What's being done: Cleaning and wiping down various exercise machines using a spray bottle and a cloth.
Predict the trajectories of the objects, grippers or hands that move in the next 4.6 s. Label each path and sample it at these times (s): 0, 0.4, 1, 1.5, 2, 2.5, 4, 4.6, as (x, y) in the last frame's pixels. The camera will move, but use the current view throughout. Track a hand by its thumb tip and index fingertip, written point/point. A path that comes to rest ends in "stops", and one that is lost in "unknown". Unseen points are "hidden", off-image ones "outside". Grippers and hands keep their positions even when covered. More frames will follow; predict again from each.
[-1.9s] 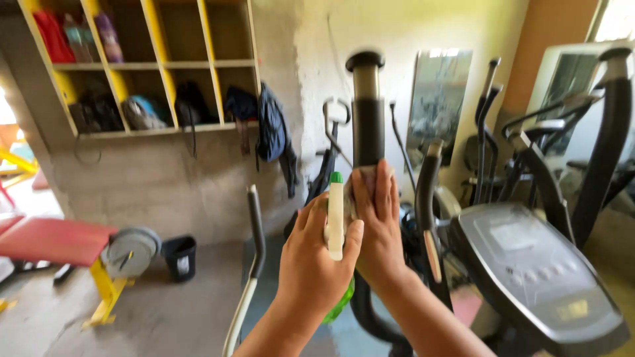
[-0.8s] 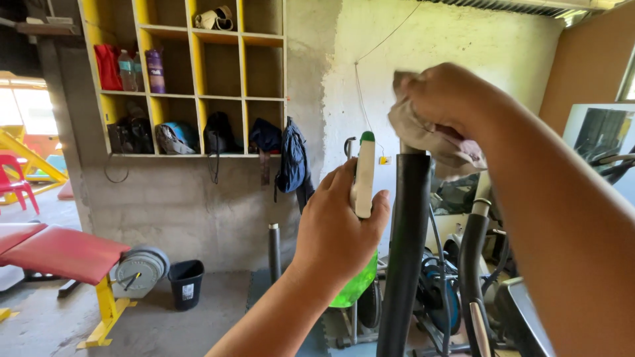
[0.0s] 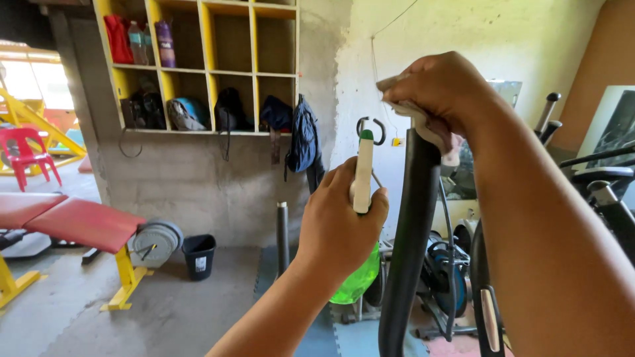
green spray bottle with white trigger head: (360, 218) (359, 255) (380, 294) outside outside outside outside outside
white and pink cloth: (425, 119) (408, 126) (413, 220) outside outside (482, 356) outside (625, 328)
left hand: (381, 192)/(362, 159) (382, 229)/(364, 197) (404, 266)/(384, 234) outside/(378, 325) outside/(399, 347) outside/(419, 352) outside outside
right hand: (389, 98)/(398, 93) (394, 108)/(426, 71) (407, 226)/(404, 215) outside outside outside/(496, 330) outside (616, 333)/outside

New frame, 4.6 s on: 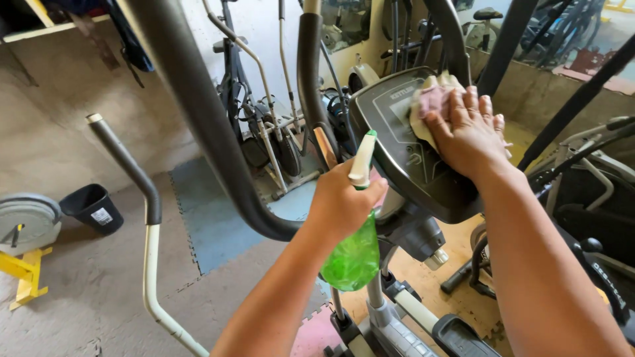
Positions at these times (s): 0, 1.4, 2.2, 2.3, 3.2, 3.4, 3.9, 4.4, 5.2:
green spray bottle with white trigger head: (354, 223) (353, 224) (357, 230) (360, 236) (372, 261) (370, 267) (373, 275) (355, 264) (328, 258)
white and pink cloth: (439, 107) (444, 154) (427, 219) (416, 225) (425, 231) (425, 232) (430, 233) (415, 232) (362, 210)
left hand: (383, 183)/(373, 181) (375, 188)/(369, 189) (376, 198)/(369, 188) (377, 206)/(370, 184) (390, 243)/(385, 211) (390, 251)/(383, 217) (393, 260)/(388, 225) (371, 242)/(361, 212) (339, 236)/(327, 207)
right hand: (431, 114)/(459, 88) (442, 176)/(437, 143) (452, 204)/(441, 199) (444, 208)/(437, 198) (396, 257)/(425, 229) (403, 251)/(431, 215) (408, 248)/(428, 224) (414, 245)/(428, 220) (357, 240)/(341, 231)

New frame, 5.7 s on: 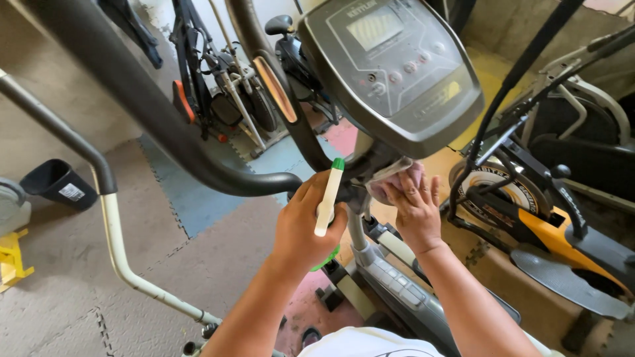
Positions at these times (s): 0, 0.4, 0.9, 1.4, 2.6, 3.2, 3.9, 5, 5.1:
green spray bottle with white trigger head: (323, 223) (349, 231) (333, 235) (306, 225) (326, 257) (334, 269) (319, 245) (316, 210) (317, 211)
white and pink cloth: (392, 178) (422, 186) (414, 172) (346, 153) (380, 197) (373, 180) (379, 177) (391, 166) (377, 168)
left hand: (342, 206)/(335, 170) (363, 211)/(358, 178) (344, 216)/(336, 185) (313, 204)/(295, 175) (340, 246)/(329, 217) (345, 251)/(335, 231) (330, 237)/(325, 210) (328, 203)/(331, 180) (329, 203)/(333, 178)
right hand: (404, 203)/(385, 184) (418, 190)/(417, 194) (402, 189)/(407, 165) (323, 197)/(328, 157) (388, 226)/(373, 217) (364, 204)/(354, 186) (358, 193)/(355, 172) (398, 185)/(386, 172) (385, 179)/(373, 167)

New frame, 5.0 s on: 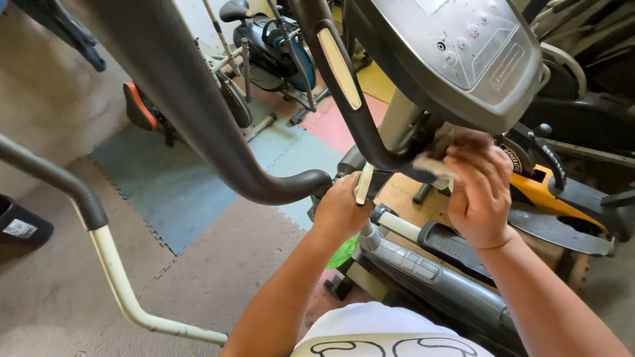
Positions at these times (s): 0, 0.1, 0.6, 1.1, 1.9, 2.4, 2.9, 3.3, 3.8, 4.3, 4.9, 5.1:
green spray bottle with white trigger head: (354, 210) (356, 210) (351, 213) (353, 216) (377, 228) (416, 227) (442, 238) (448, 249) (467, 258) (466, 266) (495, 301) (515, 311)
white and pink cloth: (451, 151) (433, 155) (444, 149) (438, 158) (453, 179) (489, 164) (454, 140) (451, 152) (483, 224) (522, 278) outside outside
left hand: (368, 201)/(364, 174) (370, 201)/(367, 172) (363, 202)/(362, 181) (366, 207)/(365, 182) (391, 217)/(386, 190) (432, 215)/(417, 187) (454, 220)/(441, 195) (458, 232)/(441, 208) (483, 251)/(467, 222) (478, 266)/(473, 242) (504, 310)/(516, 292) (521, 321)/(534, 304)
right hand: (459, 170)/(449, 159) (442, 166)/(431, 154) (434, 184)/(439, 149) (428, 163)/(441, 143) (448, 162)/(431, 164) (501, 143)/(496, 155) (445, 159)/(450, 141) (456, 158)/(447, 156) (496, 218)/(487, 212) (532, 276)/(529, 268) outside outside

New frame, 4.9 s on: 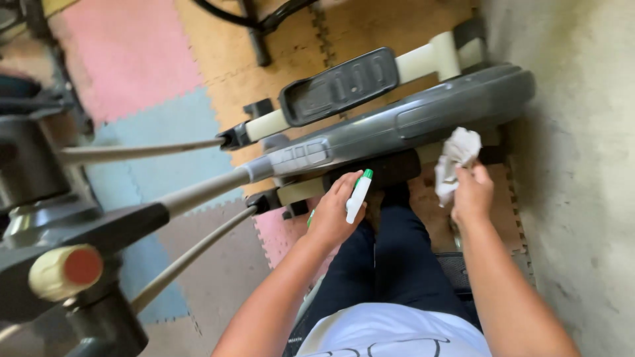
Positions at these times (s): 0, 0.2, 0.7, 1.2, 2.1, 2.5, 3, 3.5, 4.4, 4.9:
green spray bottle with white trigger head: (349, 208) (373, 197) (435, 147) (456, 121) (467, 115) (470, 114) (459, 116) (458, 121) (465, 136) (485, 124)
white and pink cloth: (456, 162) (515, 156) (462, 97) (527, 64) (516, 62) (481, 67) (504, 61) (528, 77) (517, 101) (540, 97)
left hand: (364, 206)/(360, 171) (386, 198)/(385, 164) (442, 148)/(439, 117) (468, 122)/(464, 97) (487, 119)/(469, 92) (485, 118)/(474, 89) (477, 118)/(462, 93) (465, 124)/(456, 95) (469, 146)/(473, 113) (492, 132)/(493, 105)
right hand: (460, 167)/(460, 157) (513, 159)/(515, 150) (447, 124)/(444, 103) (533, 67)/(534, 59) (521, 65)/(518, 64) (482, 83)/(470, 79) (516, 70)/(508, 68) (512, 94)/(513, 91) (497, 109)/(525, 105) (536, 99)/(542, 103)

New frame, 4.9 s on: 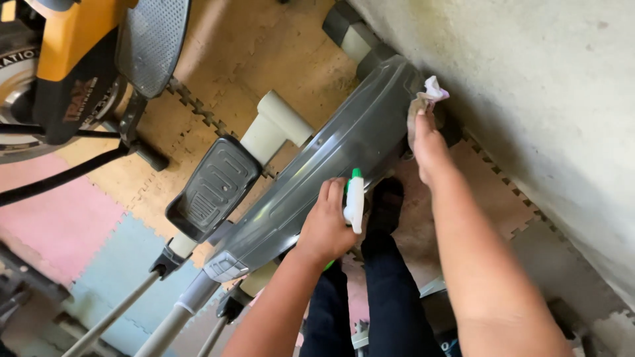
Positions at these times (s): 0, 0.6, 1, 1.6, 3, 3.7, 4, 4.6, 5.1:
green spray bottle with white trigger head: (347, 213) (349, 207) (348, 210) (342, 209) (231, 310) (229, 319) (239, 315) (266, 306) (262, 320)
white and pink cloth: (427, 101) (408, 90) (405, 70) (372, 103) (260, 225) (234, 259) (265, 250) (328, 214) (294, 197)
left hand: (360, 219)/(346, 179) (358, 217)/(348, 176) (358, 217)/(345, 178) (356, 221)/(341, 181) (239, 314)/(224, 288) (238, 321)/(219, 296) (249, 316)/(231, 290) (274, 308)/(255, 283) (271, 316)/(243, 300)
right hand: (420, 110)/(437, 102) (412, 115)/(414, 98) (413, 73)/(416, 69) (376, 131)/(373, 119) (283, 243)/(263, 238) (250, 279)/(241, 274) (285, 269)/(272, 265) (349, 237)/(332, 236) (304, 219)/(292, 192)

